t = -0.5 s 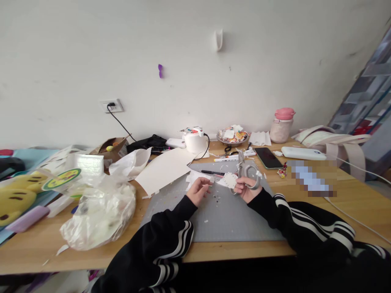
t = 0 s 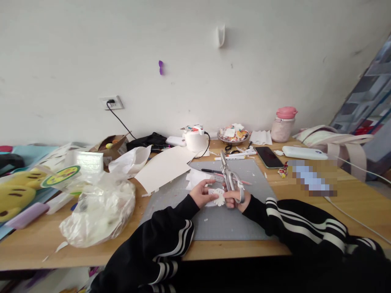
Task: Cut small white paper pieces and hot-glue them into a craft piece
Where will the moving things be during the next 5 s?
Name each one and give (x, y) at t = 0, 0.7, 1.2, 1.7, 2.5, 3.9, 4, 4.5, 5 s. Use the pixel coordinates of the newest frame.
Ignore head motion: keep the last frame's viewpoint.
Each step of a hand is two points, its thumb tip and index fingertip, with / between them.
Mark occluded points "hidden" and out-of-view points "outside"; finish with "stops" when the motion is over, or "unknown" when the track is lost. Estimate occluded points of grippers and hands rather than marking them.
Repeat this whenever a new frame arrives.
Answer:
grey-handled scissors: (230, 177) (230, 178) (230, 176) (228, 176) (227, 177) (217, 191) stops
small white paper piece: (217, 197) (218, 198) (218, 198) (216, 198) (218, 199) (183, 173) stops
left hand: (219, 196)/(215, 183) (220, 195)/(217, 184) (221, 196)/(214, 191) (221, 197)/(211, 192) (221, 193)/(222, 202) (186, 168)/(188, 175) (187, 168)/(189, 175) (190, 169)/(193, 177) (191, 169)/(191, 175)
right hand: (223, 195)/(223, 185) (225, 193)/(223, 186) (225, 192)/(223, 185) (223, 191)/(222, 185) (228, 190)/(224, 186) (223, 208)/(213, 201) stops

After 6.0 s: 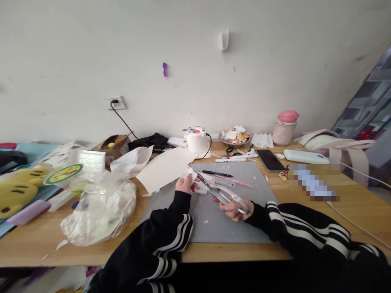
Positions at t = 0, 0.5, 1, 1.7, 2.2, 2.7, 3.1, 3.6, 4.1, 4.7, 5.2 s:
grey-handled scissors: (219, 193) (219, 193) (219, 192) (220, 192) (219, 192) (219, 191) (219, 192) (220, 192) (219, 192) (227, 183) (218, 187)
small white paper piece: (189, 175) (188, 175) (188, 175) (190, 176) (189, 176) (189, 177) (189, 176) (188, 177) (188, 177) (200, 185) (215, 203)
left hand: (194, 171)/(194, 177) (193, 172)/(192, 176) (193, 172)/(193, 176) (195, 172)/(194, 177) (194, 172)/(193, 177) (195, 173)/(193, 178) (196, 173)/(193, 177) (195, 173)/(192, 178) (197, 174)/(192, 179) (209, 186)/(204, 189) (221, 203)/(216, 207)
right hand: (224, 210)/(214, 201) (225, 215)/(214, 202) (224, 204)/(214, 202) (223, 210)/(214, 201) (224, 208)/(214, 201) (223, 202)/(214, 201) (223, 211)/(214, 202) (223, 200)/(216, 202) (223, 207)/(214, 203) (223, 196)/(221, 191) (217, 209)/(218, 196)

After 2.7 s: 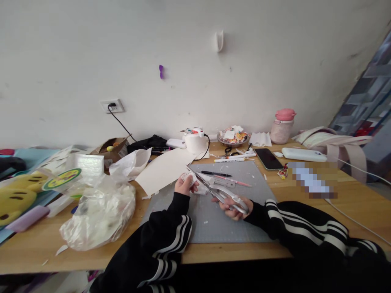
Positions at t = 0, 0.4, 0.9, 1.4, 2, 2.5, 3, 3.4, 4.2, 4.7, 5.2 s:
grey-handled scissors: (218, 191) (218, 192) (219, 192) (218, 192) (226, 182) (217, 187) (223, 185) (216, 190) (225, 182) stops
small white paper piece: (188, 177) (188, 177) (187, 178) (187, 178) (200, 186) (214, 203) (216, 206) (215, 209) (218, 198) stops
left hand: (194, 173)/(192, 179) (195, 174)/(192, 178) (194, 174)/(191, 179) (195, 174)/(191, 179) (208, 186)/(203, 189) (220, 203)/(216, 207) (219, 196)/(212, 201) (221, 200)/(212, 202) (210, 179)/(216, 197) (219, 197)/(211, 195) (220, 199)/(210, 195)
right hand: (222, 202)/(214, 201) (223, 211)/(214, 202) (222, 199)/(215, 202) (222, 207)/(214, 203) (222, 195)/(221, 190) (217, 209)/(218, 196) (219, 203)/(220, 192) (218, 210)/(217, 197) (221, 199)/(222, 192) stops

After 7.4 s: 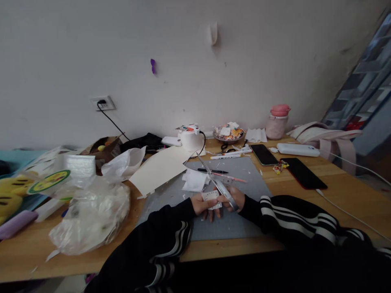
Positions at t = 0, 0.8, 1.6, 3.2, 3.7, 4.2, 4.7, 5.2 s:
small white paper piece: (212, 199) (209, 193) (210, 194) (187, 179) (186, 180) (185, 180) (184, 180) (186, 177)
left hand: (219, 200)/(219, 211) (218, 195)/(217, 203) (213, 188)/(211, 195) (192, 174)/(187, 180) (192, 175)/(187, 180) (191, 177)/(187, 181) (191, 178)/(187, 182) (192, 174)/(186, 179)
right hand: (215, 200)/(216, 191) (216, 191)/(218, 194) (214, 199)/(217, 194) (219, 207)/(210, 200) (219, 208)/(211, 199) (220, 207)/(212, 201) (221, 206)/(213, 199) (219, 189)/(216, 193)

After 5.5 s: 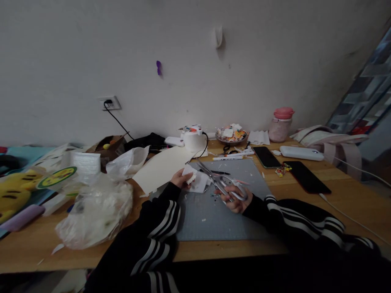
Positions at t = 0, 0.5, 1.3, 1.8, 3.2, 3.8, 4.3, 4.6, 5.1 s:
grey-handled scissors: (221, 181) (220, 182) (219, 183) (216, 188) stops
small white paper piece: (189, 173) (192, 177) (182, 171) (180, 169) (191, 176) stops
white zigzag-edged paper cutout: (190, 180) (190, 185) (189, 198) stops
left hand: (195, 174)/(190, 175) (197, 178)/(193, 177) (191, 171)/(185, 171) (188, 168)/(183, 169) (197, 173)/(195, 178) (191, 171)/(190, 173) (193, 166)/(194, 175) (196, 174)/(193, 177) (195, 173)/(192, 178)
right hand: (220, 188)/(216, 192) (219, 190)/(216, 194) (218, 193)/(214, 195) (218, 202)/(213, 199) (219, 203)/(212, 198) (221, 202)/(213, 198) (221, 202)/(213, 198) (224, 187)/(212, 199) (221, 192)/(213, 198)

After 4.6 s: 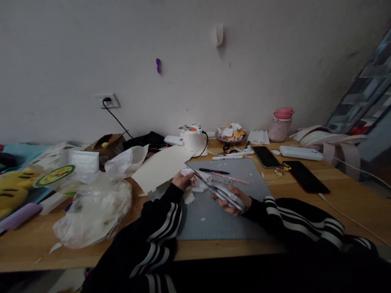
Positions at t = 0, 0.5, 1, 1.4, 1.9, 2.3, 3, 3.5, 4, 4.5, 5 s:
left hand: (196, 174)/(192, 176) (195, 173)/(191, 178) (197, 173)/(193, 177) (197, 173)/(193, 179) (196, 173)/(190, 178) (192, 170)/(186, 174) (187, 170)/(177, 170) (187, 169)/(181, 168) (187, 171)/(182, 162) (192, 174)/(187, 163) (192, 175)/(184, 160)
right hand: (224, 187)/(212, 199) (221, 192)/(213, 198) (222, 199)/(213, 198) (221, 203)/(212, 199) (220, 202)/(212, 199) (221, 204)/(212, 198) (220, 189)/(214, 195) (219, 193)/(214, 196) (220, 202)/(213, 199) (220, 204)/(213, 200) (221, 207)/(213, 199)

